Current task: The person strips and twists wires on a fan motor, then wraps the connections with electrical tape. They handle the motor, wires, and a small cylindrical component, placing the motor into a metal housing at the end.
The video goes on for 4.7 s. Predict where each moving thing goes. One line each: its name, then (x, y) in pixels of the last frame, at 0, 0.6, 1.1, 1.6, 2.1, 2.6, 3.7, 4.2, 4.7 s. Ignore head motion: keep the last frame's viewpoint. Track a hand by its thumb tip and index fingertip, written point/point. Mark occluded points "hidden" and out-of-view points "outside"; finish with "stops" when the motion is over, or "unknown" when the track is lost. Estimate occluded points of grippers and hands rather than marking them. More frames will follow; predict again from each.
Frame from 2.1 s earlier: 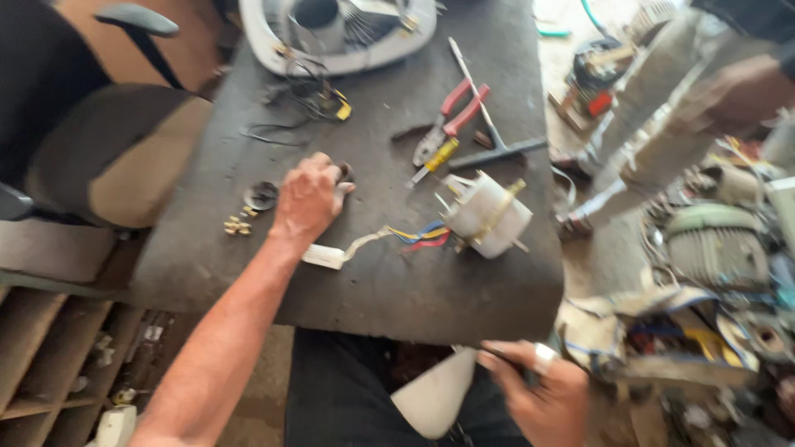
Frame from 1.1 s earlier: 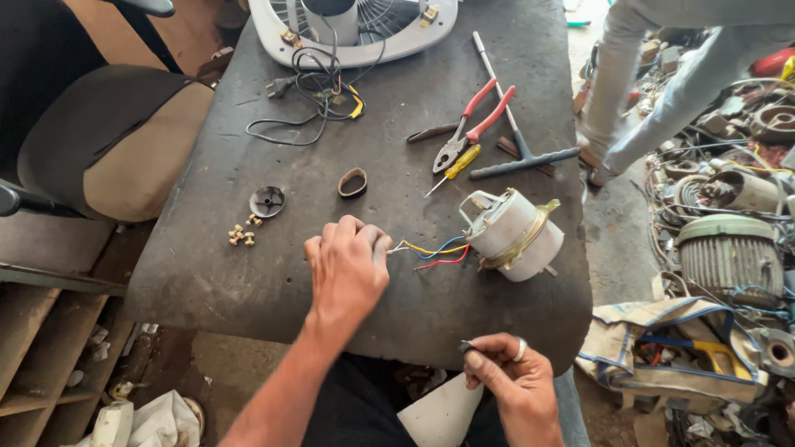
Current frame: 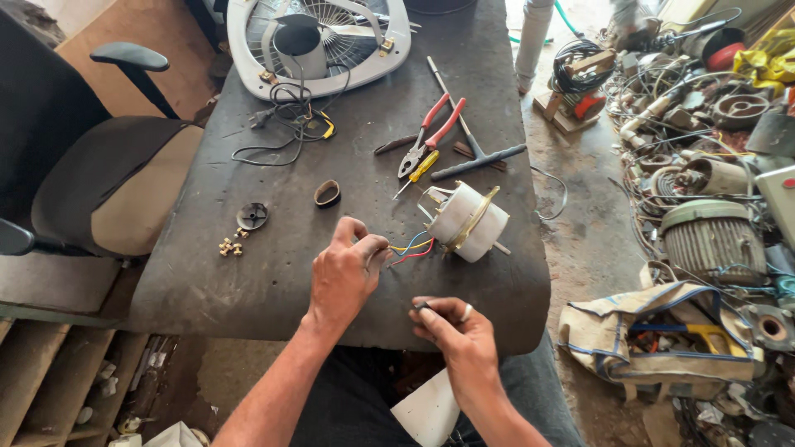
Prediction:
small piece of black electrical tape: (420, 305) (395, 254) (382, 260) (390, 259) (389, 257) (392, 242) hidden (400, 255) (395, 260)
left hand: (388, 252)/(384, 243) (381, 249)/(385, 245) (383, 266)/(385, 250) (374, 259)/(381, 253) (376, 258)/(383, 249) (382, 269)/(395, 250) (388, 257)/(393, 251) (387, 263)/(388, 247) (382, 256)/(375, 246)
right hand: (428, 313)/(423, 306) (399, 261)/(399, 258) (390, 263)/(390, 260) (393, 266)/(397, 273) (404, 259)/(405, 234) (406, 242)/(403, 234) (413, 264)/(414, 228) (410, 244)/(411, 240) (404, 268)/(407, 236)

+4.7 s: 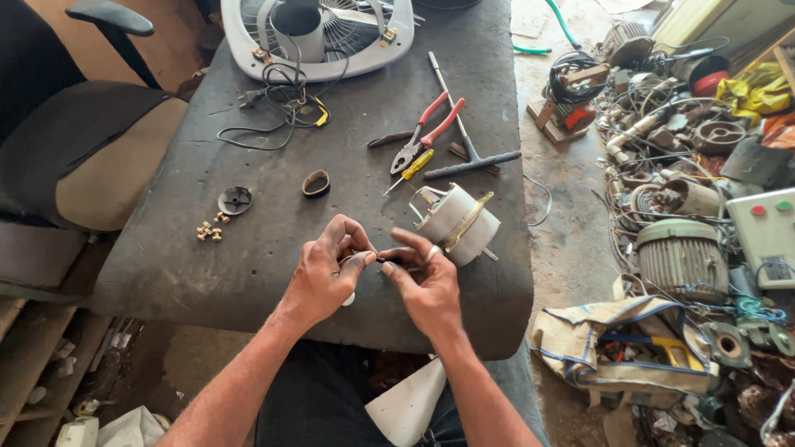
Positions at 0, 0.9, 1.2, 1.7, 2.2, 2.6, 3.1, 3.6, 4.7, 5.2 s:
white cylindrical capacitor: (348, 298) (338, 290) (335, 287) (334, 287) (333, 287) (332, 287) hidden hidden hidden hidden
small piece of black electrical tape: (380, 260) (385, 263) (386, 256) (388, 245) hidden hidden hidden hidden hidden hidden
left hand: (367, 254)/(360, 244) (374, 253)/(379, 247) (379, 255)/(381, 250) (370, 262)/(379, 251) (379, 250)/(378, 245) (383, 259)/(386, 260) (366, 264)/(378, 259) (370, 263)/(383, 249) (373, 253)/(389, 237) (385, 262)/(377, 258)
right hand: (388, 268)/(394, 236) (397, 271)/(397, 239) (400, 262)/(389, 244) (393, 246)/(394, 242) (396, 268)/(394, 234) (394, 261)/(387, 245) (397, 258)/(389, 250) (403, 263)/(401, 223) (415, 259)/(410, 230) (466, 309)/(457, 300)

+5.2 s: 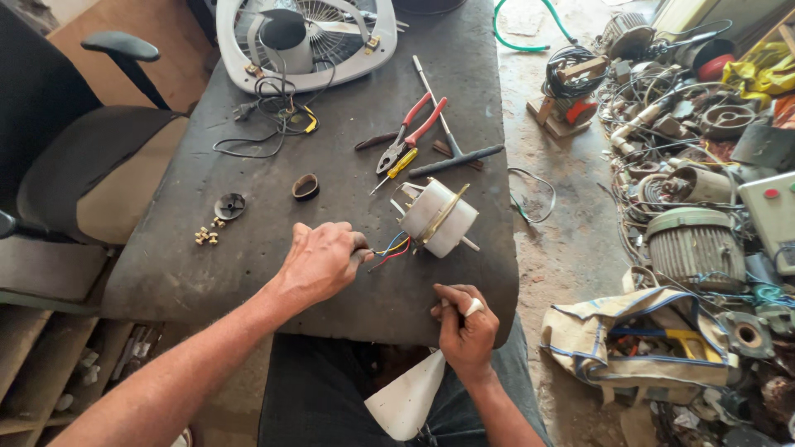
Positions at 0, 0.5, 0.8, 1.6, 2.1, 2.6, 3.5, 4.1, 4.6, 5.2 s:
white fan motor with colored wires: (439, 219) (439, 219) (439, 219) (439, 219) (439, 219) (439, 219) (433, 217) (458, 256) (467, 268) (433, 229)
white cylindrical capacitor: hidden (326, 286) (322, 281) (324, 280) (320, 275) (314, 274) (305, 263) (298, 255) stops
gray cup-shaped motor housing: (287, 45) (287, 45) (287, 45) (287, 45) (287, 45) (287, 45) (287, 45) (287, 45) (280, 42) (286, 25)
left hand: (367, 256)/(361, 252) (370, 255)/(365, 252) (360, 251)/(360, 243) (345, 240)/(352, 242) (355, 234)/(353, 232) (348, 229)/(343, 227) (338, 244)/(329, 206) (307, 216)/(276, 189) (291, 56)/(258, 34) (300, 6)/(290, 12)
right hand: (449, 298)/(439, 289) (451, 308)/(442, 299) (450, 315)/(440, 304) (449, 316)/(440, 307) (448, 317)/(439, 308) (581, 375)/(657, 342) (465, 252)/(477, 233) (486, 269)/(494, 257) (497, 285)/(504, 277) (465, 252)/(470, 244)

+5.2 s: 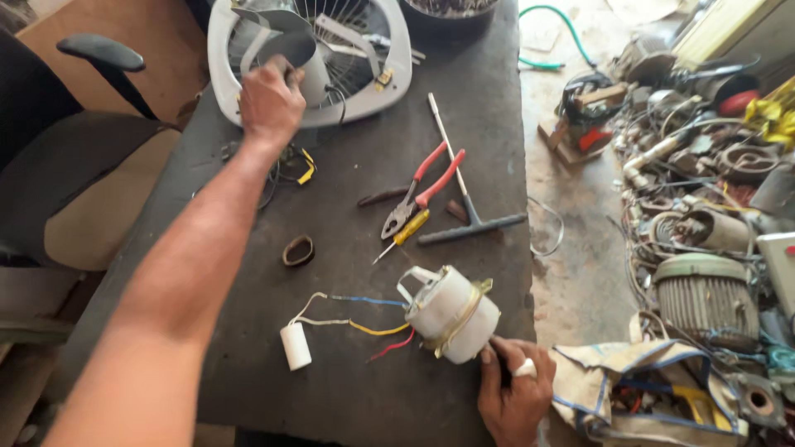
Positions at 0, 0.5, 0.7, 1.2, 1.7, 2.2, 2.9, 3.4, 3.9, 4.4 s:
white fan motor with colored wires: (452, 315) (455, 310) (456, 310) (448, 316) (434, 344) (442, 310) (441, 301) stops
white cylindrical capacitor: (296, 346) (296, 346) (296, 346) (296, 346) (289, 349) (279, 382) (312, 345) (298, 351) stops
gray cup-shaped motor housing: (296, 68) (330, 221) (334, 227) (335, 245) stops
black power cord with yellow tape: (283, 165) (261, 203) (261, 209) (250, 219) (250, 219) (250, 219) (250, 219) (260, 211) (265, 227) (275, 234)
left hand: (314, 57)/(302, 62) (316, 269)/(310, 258) (321, 266)/(314, 241) (427, 371)/(380, 298) (375, 352)/(368, 348) (372, 406)/(363, 375) (333, 351)/(309, 313) (270, 261)/(237, 226) (381, 363)/(379, 330) (404, 405)/(409, 374)
right hand: (489, 348)/(495, 340) (488, 342)/(492, 338) (489, 340)/(499, 330) (424, 318)/(497, 269) (448, 335)/(441, 284) (457, 254)/(439, 235) (471, 222)/(464, 213) (524, 322)/(522, 302) (489, 396)/(493, 375) (435, 436)/(440, 416)

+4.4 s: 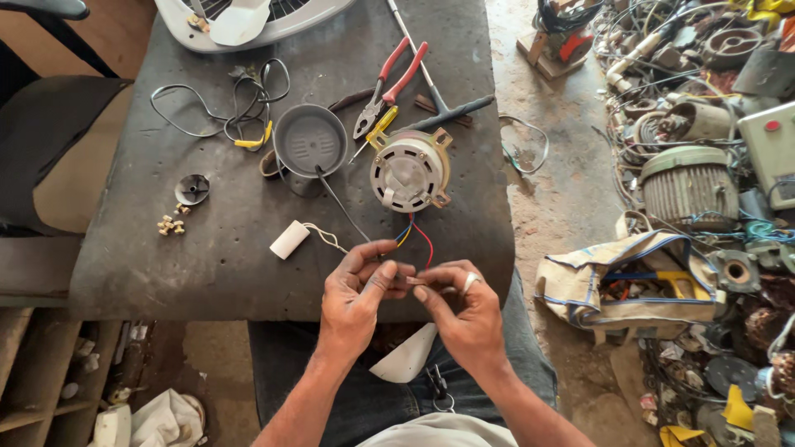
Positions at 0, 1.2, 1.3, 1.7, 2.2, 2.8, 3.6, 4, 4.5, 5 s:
black power cord with yellow tape: (241, 114) (228, 115) (227, 116) (228, 115) (227, 107) stops
left hand: (389, 267)/(393, 246) (406, 303)/(408, 284) (405, 303)/(407, 284) (411, 305)/(409, 295) (411, 307)/(406, 292) (411, 303)/(400, 305) (382, 273)/(391, 220) (382, 275)/(384, 218) (385, 277)/(381, 220) (396, 310)/(396, 291)
right hand: (421, 292)/(424, 277) (431, 291)/(429, 268) (431, 291)/(429, 270) (426, 292)/(427, 267) (414, 290)/(413, 252) (426, 291)/(429, 256) (465, 291)/(466, 259) (404, 287)/(408, 246) (404, 289)/(408, 248) (413, 293)/(423, 260)

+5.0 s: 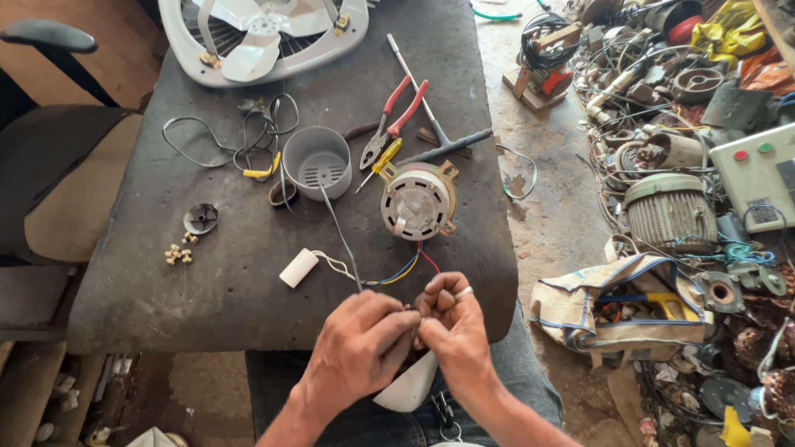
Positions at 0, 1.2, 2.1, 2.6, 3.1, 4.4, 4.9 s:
left hand: (410, 338)/(410, 319) (406, 317)/(395, 322) (417, 309)/(418, 302) (425, 311)/(427, 300) (425, 315)/(428, 300) (424, 305)/(425, 298) (424, 304)/(427, 295)
right hand: (423, 320)/(431, 288) (496, 307)/(501, 282) (428, 315)/(435, 307) (441, 311)/(437, 303) (443, 316)/(435, 304) (444, 292)/(439, 298) (441, 305)/(436, 294)

